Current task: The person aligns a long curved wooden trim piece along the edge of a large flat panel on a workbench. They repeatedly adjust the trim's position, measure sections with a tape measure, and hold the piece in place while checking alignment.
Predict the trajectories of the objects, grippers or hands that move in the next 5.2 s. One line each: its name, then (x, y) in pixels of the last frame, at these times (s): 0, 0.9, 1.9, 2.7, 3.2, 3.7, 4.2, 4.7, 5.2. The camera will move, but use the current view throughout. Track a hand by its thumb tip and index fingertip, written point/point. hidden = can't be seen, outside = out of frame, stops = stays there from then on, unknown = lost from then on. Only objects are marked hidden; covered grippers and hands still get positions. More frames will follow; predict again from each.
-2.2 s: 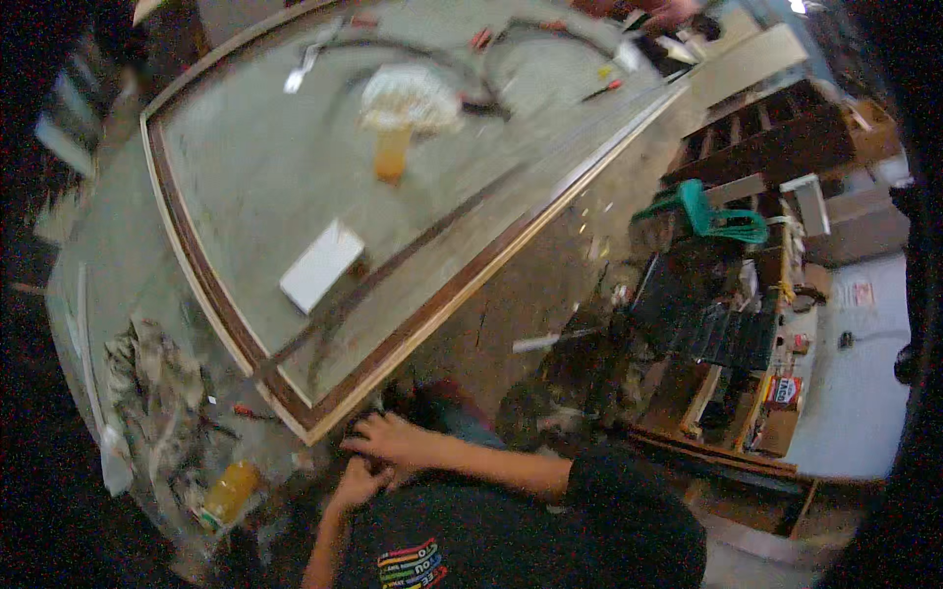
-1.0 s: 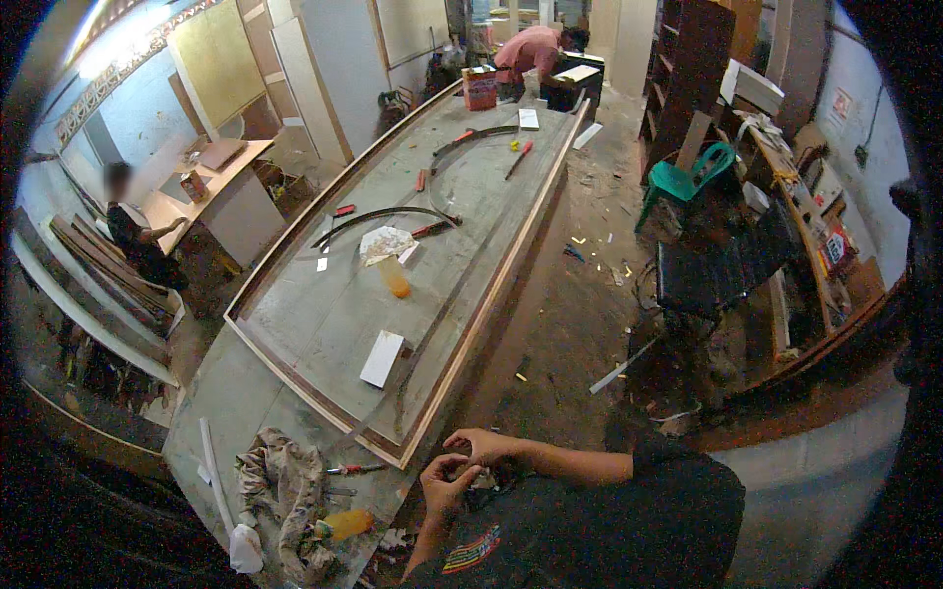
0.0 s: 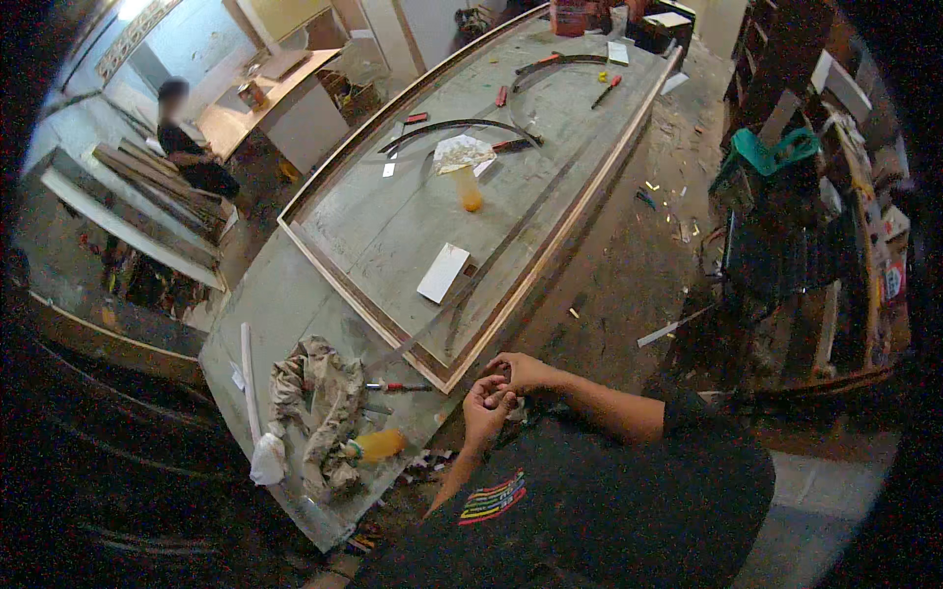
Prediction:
left hand: (512, 392)/(502, 378) (509, 384)/(507, 377) (513, 406)/(509, 399) (497, 388)/(497, 377) (489, 401)/(482, 388) (488, 401)/(500, 382) (510, 404)/(514, 378) (507, 370)/(508, 358) (500, 362)/(499, 349)
right hand: (492, 400)/(488, 370) (490, 388)/(481, 365) (507, 432)/(477, 387) (494, 415)/(484, 384) (498, 399)/(520, 383) (494, 409)/(501, 373) (506, 420)/(481, 366) (501, 367)/(477, 354) (485, 353)/(478, 352)

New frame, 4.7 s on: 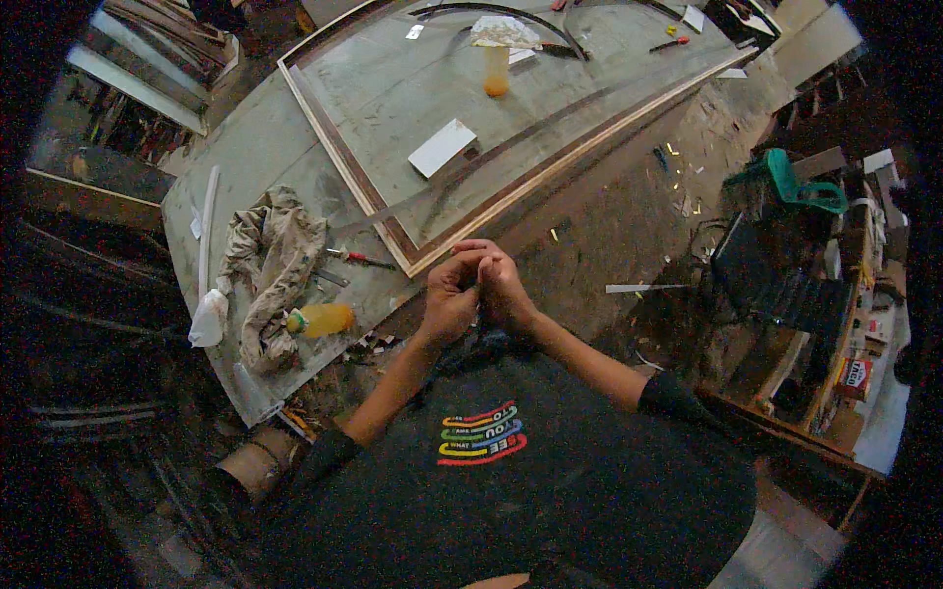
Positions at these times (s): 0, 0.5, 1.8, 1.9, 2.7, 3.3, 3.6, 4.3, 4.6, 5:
left hand: (490, 271)/(494, 258) (484, 260)/(486, 246) (478, 288)/(479, 283) (467, 279)/(468, 278) (444, 279)/(448, 280) (493, 352)/(486, 324) (471, 357)/(462, 331) (467, 335)/(462, 316) (462, 338)/(448, 310) (451, 345)/(441, 322)
right hand: (486, 266)/(460, 244) (471, 245)/(461, 242) (458, 275)/(452, 243) (449, 270)/(452, 242) (431, 281)/(449, 245) (477, 340)/(466, 300) (453, 352)/(432, 320) (453, 332)/(433, 304) (452, 338)/(428, 307) (453, 336)/(425, 307)

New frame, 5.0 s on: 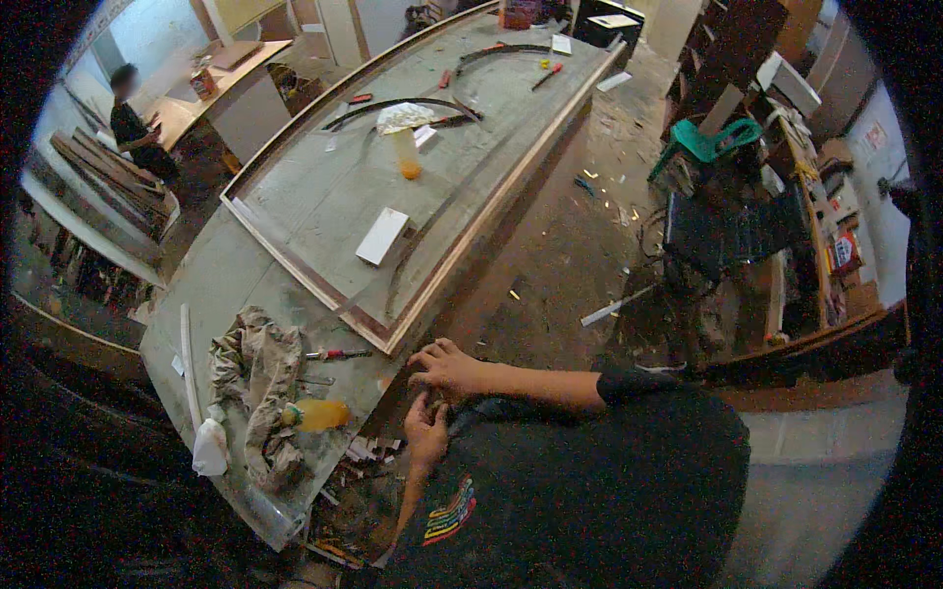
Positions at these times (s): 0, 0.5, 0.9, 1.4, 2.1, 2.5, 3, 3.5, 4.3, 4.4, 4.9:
left hand: (445, 406)/(429, 389) (460, 405)/(449, 389) (463, 396)/(456, 384) (483, 407)/(469, 384) (468, 399)/(459, 382) (467, 394)/(457, 379) (457, 391)/(451, 377) (453, 393)/(442, 380) (444, 385)/(445, 378) (445, 384)/(445, 377) (461, 392)/(459, 394)
right hand: (446, 401)/(409, 381) (467, 425)/(416, 397) (464, 426)/(421, 385) (480, 421)/(439, 391) (465, 421)/(428, 389) (466, 418)/(430, 386) (465, 423)/(424, 383) (466, 414)/(427, 373) (460, 408)/(423, 374) (457, 405)/(423, 374) (455, 394)/(423, 375)

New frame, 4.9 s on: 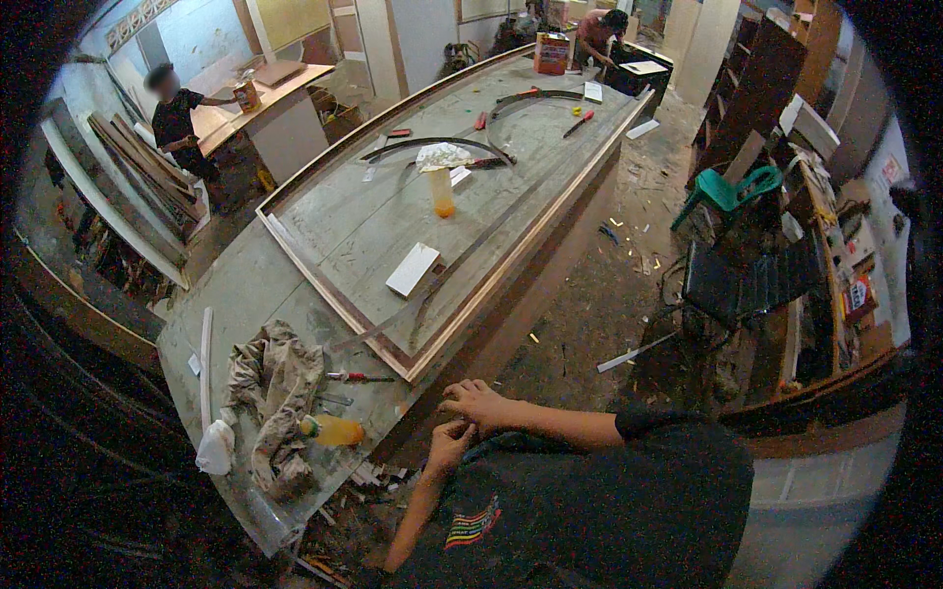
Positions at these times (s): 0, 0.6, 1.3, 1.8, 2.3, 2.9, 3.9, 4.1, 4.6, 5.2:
left hand: (475, 426)/(472, 428) (481, 440)/(476, 436) (473, 429)/(470, 421) (470, 425)/(469, 411) (484, 427)/(473, 398) (467, 416)/(458, 400) (431, 413)/(431, 408) (424, 413)/(424, 406) (420, 414)/(413, 406) (415, 425)/(410, 414)
right hand: (468, 428)/(439, 407) (478, 456)/(441, 424) (472, 446)/(447, 410) (476, 437)/(455, 402) (465, 423)/(458, 408) (444, 407)/(440, 400) (409, 410)/(405, 411) (411, 406)/(408, 405) (425, 403)/(430, 384) (438, 407)/(456, 414)

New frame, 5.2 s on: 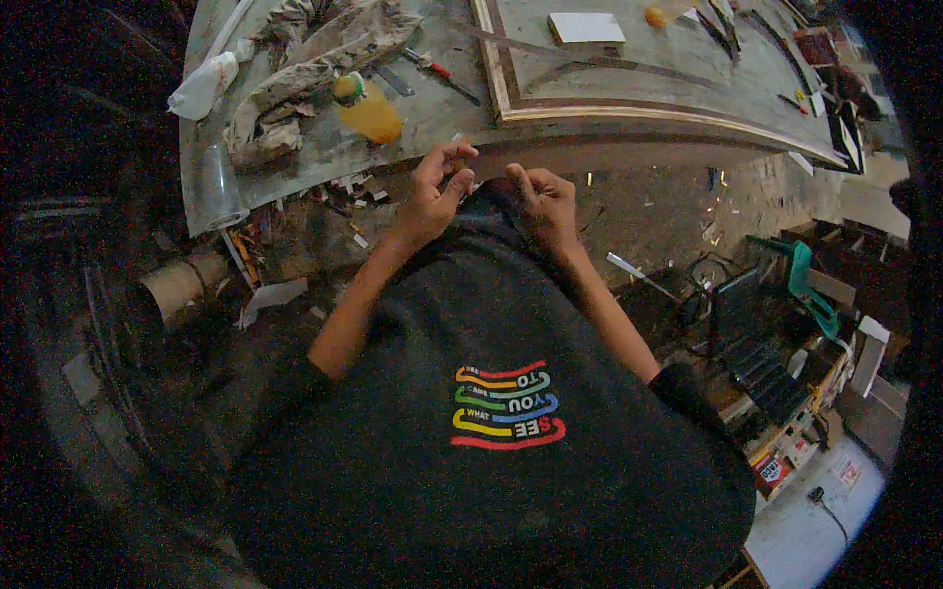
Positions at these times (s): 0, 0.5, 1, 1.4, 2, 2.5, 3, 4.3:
left hand: (470, 170)/(471, 154) (476, 199)/(467, 146) (465, 346)/(526, 200) (507, 303)/(548, 191) (517, 264)/(529, 205) (488, 222)/(488, 185) (367, 173)/(350, 154) (379, 53)/(364, 43)
right hand: (506, 170)/(514, 192) (506, 211)/(558, 170) (581, 215)/(645, 166) (587, 198)/(639, 149) (491, 278)/(534, 167) (472, 274)/(494, 152) (436, 180)/(435, 168) (638, 75)/(640, 62)

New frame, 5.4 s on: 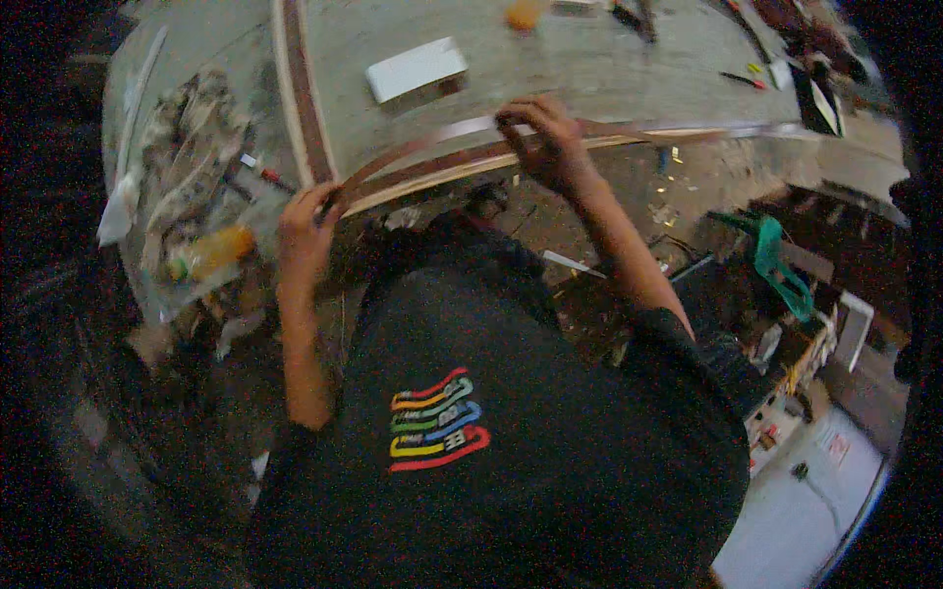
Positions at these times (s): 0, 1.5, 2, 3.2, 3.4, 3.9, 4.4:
long brown flexible trim strip: (508, 121) (508, 162) (511, 160) stops
left hand: (341, 205)/(334, 183) (331, 223)/(318, 209) (334, 221)/(317, 209) (328, 238)/(324, 220) (330, 235)/(334, 213) stops
right hand: (505, 128)/(505, 115) (549, 164)/(539, 148) (559, 161)/(543, 143) (551, 164)/(532, 149) (558, 158)/(541, 142) (550, 160)/(540, 144) (550, 161)/(543, 148)

